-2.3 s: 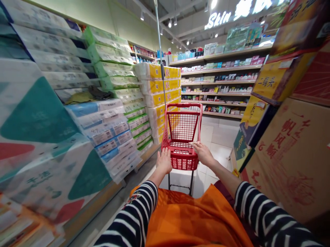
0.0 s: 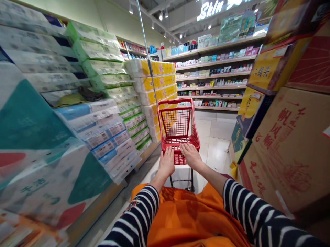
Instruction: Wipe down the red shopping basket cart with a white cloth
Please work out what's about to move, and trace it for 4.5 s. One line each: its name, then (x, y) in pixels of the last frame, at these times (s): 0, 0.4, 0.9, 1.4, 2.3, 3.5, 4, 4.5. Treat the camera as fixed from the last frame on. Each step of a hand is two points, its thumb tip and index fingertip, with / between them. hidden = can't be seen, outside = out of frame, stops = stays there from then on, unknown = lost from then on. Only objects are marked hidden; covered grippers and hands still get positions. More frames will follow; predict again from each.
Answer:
white cloth: (183, 146) (178, 148) (181, 146) (190, 145) (171, 149) (167, 157) (170, 161) (180, 162)
left hand: (172, 163)/(173, 149) (175, 164)/(176, 150) (183, 150)/(183, 145) (172, 156)/(171, 145) (167, 162)/(166, 149) (165, 176)/(161, 161) (172, 163)/(176, 162) (172, 178)/(170, 166)
right hand: (184, 151)/(181, 145) (181, 153)/(177, 146) (184, 148)/(178, 144) (191, 148)/(187, 143) (172, 156)/(167, 150) (171, 165)/(164, 163) (174, 167)/(166, 162) (182, 168)/(177, 168)

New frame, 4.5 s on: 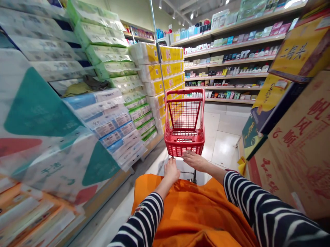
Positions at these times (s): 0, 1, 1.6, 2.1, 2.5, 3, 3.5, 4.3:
white cloth: (185, 156) (195, 155) (180, 143) (193, 138) (200, 140) (210, 138) (198, 145) (209, 142)
left hand: (176, 170)/(175, 159) (186, 172)/(184, 158) (178, 156)/(177, 143) (177, 153)/(178, 142) (175, 151)/(178, 142) (186, 157)/(188, 147) (193, 155)/(194, 144) (179, 146)/(180, 133)
right hand: (187, 162)/(181, 161) (197, 161)/(192, 160) (183, 149)/(178, 145) (191, 147)/(189, 140) (199, 146)/(196, 141) (212, 143)/(207, 140) (201, 149)/(196, 143) (210, 147)/(206, 140)

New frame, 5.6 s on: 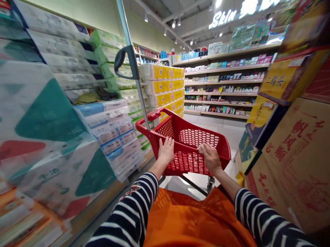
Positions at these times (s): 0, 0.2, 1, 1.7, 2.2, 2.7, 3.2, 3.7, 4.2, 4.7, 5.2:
red shopping basket cart: (183, 143) (186, 144) (187, 145) (184, 144) (185, 145) (176, 141) (171, 143) (177, 143) (180, 144) stops
white cloth: (202, 149) (207, 147) (171, 139) (175, 140) (195, 147) (195, 145) (184, 146) (174, 144) (168, 140) (147, 137) (149, 146)
left hand: (171, 152)/(173, 140) (168, 149)/(169, 137) (161, 148)/(161, 134) (159, 146)/(160, 134) (164, 147)/(166, 136) (158, 147)/(161, 135) (156, 149)/(156, 136) (159, 150)/(159, 137) (154, 148)/(153, 134) (148, 155)/(143, 142) (146, 167)/(142, 155)
right hand: (206, 153)/(201, 147) (210, 150)/(205, 143) (175, 144)/(169, 136) (180, 146)/(172, 140) (200, 153)/(192, 145) (198, 149)/(193, 143) (188, 151)/(183, 144) (180, 150)/(173, 143) (174, 145)/(166, 139) (151, 144)/(144, 141) (150, 154)/(146, 153)

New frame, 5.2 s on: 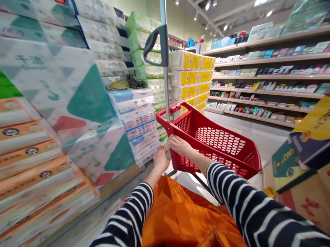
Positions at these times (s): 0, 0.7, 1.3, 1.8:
white cloth: (171, 139) (185, 153) (195, 160) (203, 164)
left hand: (167, 159)/(163, 147) (178, 168)/(176, 153) (193, 179)/(191, 161) (206, 171)/(209, 169)
right hand: (172, 148)/(168, 146) (186, 160)/(179, 156) (197, 169)/(191, 164) (207, 170)/(199, 161)

